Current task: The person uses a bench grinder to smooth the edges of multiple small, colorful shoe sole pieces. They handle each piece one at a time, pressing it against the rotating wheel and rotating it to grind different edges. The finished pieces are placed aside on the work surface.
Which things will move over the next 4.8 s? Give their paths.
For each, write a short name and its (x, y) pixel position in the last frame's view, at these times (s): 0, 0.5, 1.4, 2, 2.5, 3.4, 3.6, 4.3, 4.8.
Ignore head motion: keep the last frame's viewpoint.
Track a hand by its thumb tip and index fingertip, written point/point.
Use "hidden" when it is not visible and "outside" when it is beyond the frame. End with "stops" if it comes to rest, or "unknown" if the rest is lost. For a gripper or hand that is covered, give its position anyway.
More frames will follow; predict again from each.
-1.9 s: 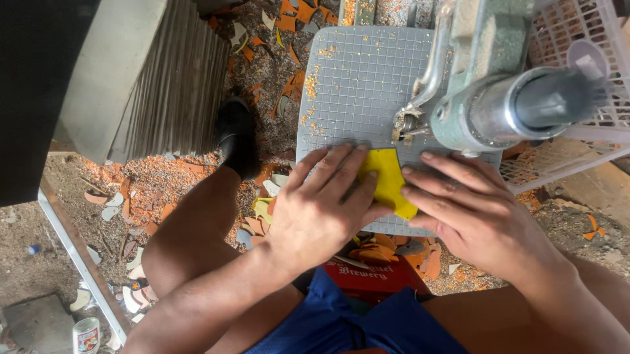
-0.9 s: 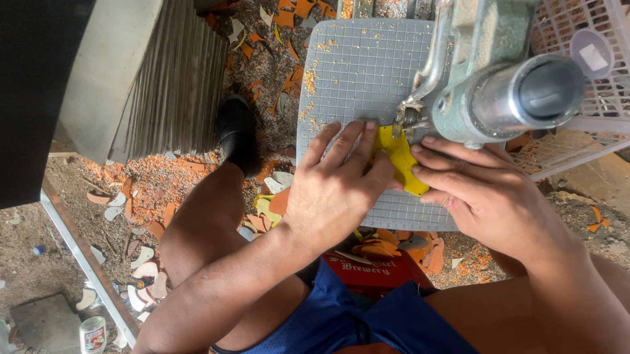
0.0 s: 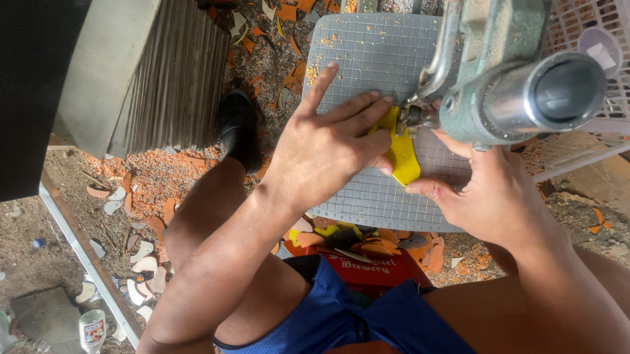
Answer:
yellow curved sole piece: (399, 146) (398, 139) (396, 121) (397, 107) (393, 102) (409, 84) (410, 82) (412, 54) (597, 98)
left hand: (387, 168)/(373, 141) (385, 161)/(374, 132) (382, 144)/(382, 108) (379, 129)/(376, 88) (384, 160)/(374, 129) (388, 138)/(388, 111) (387, 137)/(389, 108) (368, 73)/(366, 50) (344, 86)/(340, 72)
right hand: (413, 190)/(449, 118) (408, 184)/(436, 127) (397, 170)/(430, 124) (389, 157)/(434, 112) (391, 172)/(444, 119) (402, 162)/(448, 102) (401, 161)/(447, 102) (449, 92)/(480, 47) (413, 208)/(419, 176)

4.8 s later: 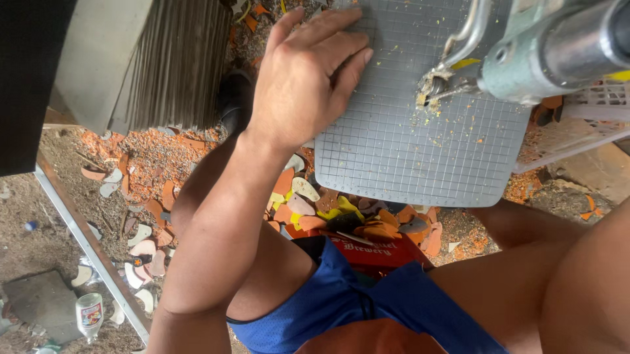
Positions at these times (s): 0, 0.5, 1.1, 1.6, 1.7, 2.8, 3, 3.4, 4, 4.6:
black curved sole piece: (347, 222) (347, 222) (352, 228) (426, 218) (434, 203) (425, 137) (429, 136) (432, 132) (435, 126) (435, 119)
left hand: (366, 56)/(362, 41) (346, 68)/(342, 56) (352, 71)/(348, 59) (356, 77)/(352, 65) (355, 78)/(352, 67) (408, 172)/(387, 139) (416, 169)/(392, 137) (420, 163)/(395, 132) (424, 155)/(398, 130) (418, 144)/(390, 128)
right hand: (423, 188)/(430, 157) (362, 222)/(361, 208) (369, 233)/(368, 219) (458, 236)/(459, 200) (464, 219)/(471, 183) (438, 191)/(433, 142) (448, 188)/(436, 140) (453, 181)/(438, 138) (456, 170)/(443, 135) (459, 154)/(447, 125)

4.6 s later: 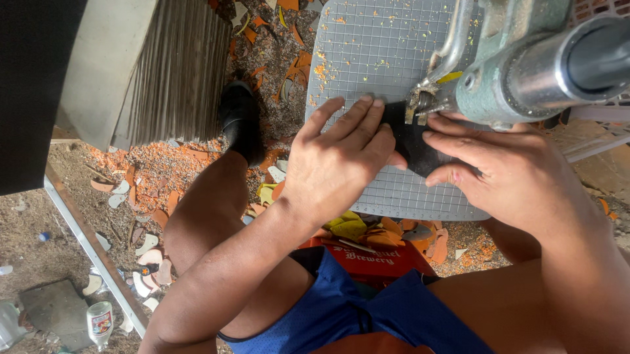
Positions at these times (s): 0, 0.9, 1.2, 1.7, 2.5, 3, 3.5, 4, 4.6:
black curved sole piece: (411, 139) (406, 125) (405, 120) (406, 112) (410, 97) (406, 88) (417, 77) (422, 71) (434, 59)
left hand: (403, 159)/(375, 143) (393, 146)/(374, 113) (391, 141)/(376, 104) (391, 133)/(379, 96) (389, 129)/(390, 96) (401, 149)/(385, 122) (402, 140)/(391, 109) (403, 135)/(393, 100) (402, 117)/(411, 71)
right hand: (447, 166)/(433, 138) (416, 167)/(450, 110) (414, 166)/(451, 111) (408, 161)/(449, 103) (405, 152)/(457, 100) (432, 152)/(455, 125) (432, 148)/(448, 124) (433, 144)/(445, 102) (439, 133)/(445, 104)

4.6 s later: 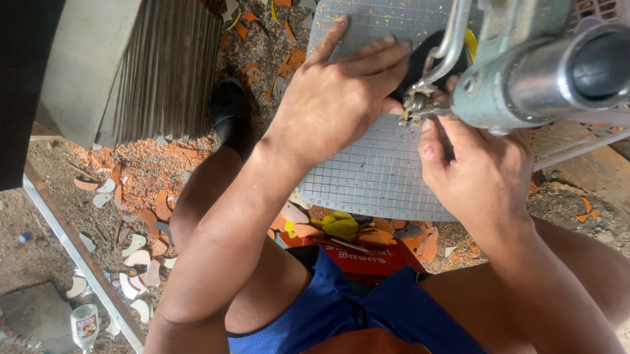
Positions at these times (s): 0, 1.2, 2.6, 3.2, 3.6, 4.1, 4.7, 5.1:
black curved sole piece: (428, 56) (353, 149) hidden hidden hidden hidden hidden hidden
orange curved sole piece: hidden hidden (375, 233) (418, 239) (433, 205) (451, 180) (428, 176) (416, 172)
left hand: (396, 113)/(405, 67) (342, 167)/(356, 119) (341, 138)/(338, 130) (349, 131)/(347, 125) (350, 127)/(348, 118) (414, 232)/(429, 166) (386, 208)/(381, 177) (403, 233)/(407, 196)
right hand: (433, 129)/(438, 100) (523, 150)/(521, 127) (375, 232)/(375, 218) (446, 245)/(442, 214) (463, 209)/(468, 181) (469, 193)/(482, 168) (467, 188)/(480, 163) (433, 206)/(418, 174)

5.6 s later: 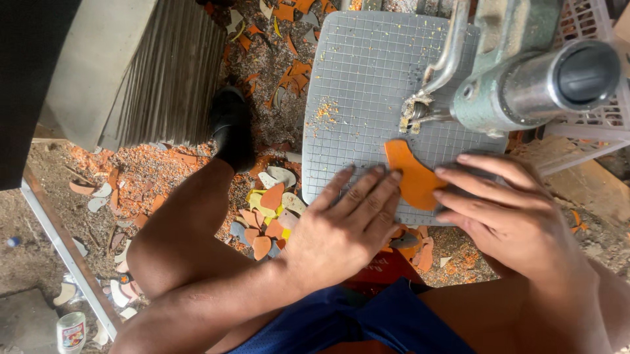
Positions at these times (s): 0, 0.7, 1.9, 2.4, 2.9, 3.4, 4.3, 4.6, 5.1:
orange curved sole piece: (413, 178) (406, 158) (400, 148) (400, 143) (400, 138) (399, 132) (390, 120) (391, 114) (395, 105)
left hand: (393, 228)/(392, 193) (406, 221)/(387, 161) (403, 188)/(386, 145) (398, 180)/(385, 136) (392, 176)/(385, 132) (381, 170)/(391, 122) (377, 166)/(379, 122) (385, 151)/(377, 118) (386, 143)/(381, 110)
right hand: (439, 217)/(440, 187) (433, 187)/(428, 176) (423, 173)/(423, 169) (418, 167)/(420, 164) (405, 171)/(447, 113) (396, 166)/(451, 102) (389, 160)/(443, 113) (411, 158)/(446, 109) (413, 154)/(450, 99)

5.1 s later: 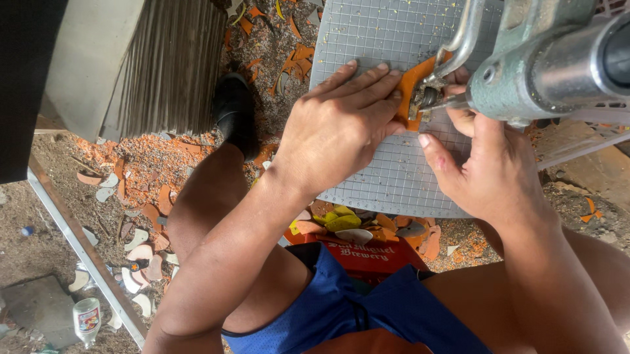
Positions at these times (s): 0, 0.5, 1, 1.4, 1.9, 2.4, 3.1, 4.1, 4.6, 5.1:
orange curved sole piece: (409, 88) (414, 77) (417, 72) (424, 63) (446, 17) hidden hidden hidden hidden hidden
yellow speckled sole piece: hidden hidden hidden hidden hidden hidden hidden (421, 158) (415, 147) (416, 148)
left hand: (400, 129)/(395, 93) (402, 122)/(397, 86) (400, 113)/(399, 79) (405, 96)/(404, 71) (407, 29)/outside (323, 43)/(322, 30) (324, 62)/(319, 61) (334, 63)/(327, 61) (389, 185)/(380, 153) (402, 176)/(392, 154)
right hand: (427, 141)/(470, 80) (428, 135)/(460, 85) (424, 136)/(451, 93) (430, 127)/(452, 74) (589, 60)/(619, 30) (510, 110)/(525, 95) (353, 219)/(354, 207) (462, 213)/(459, 193) (428, 191)/(435, 166) (434, 189)/(436, 165)

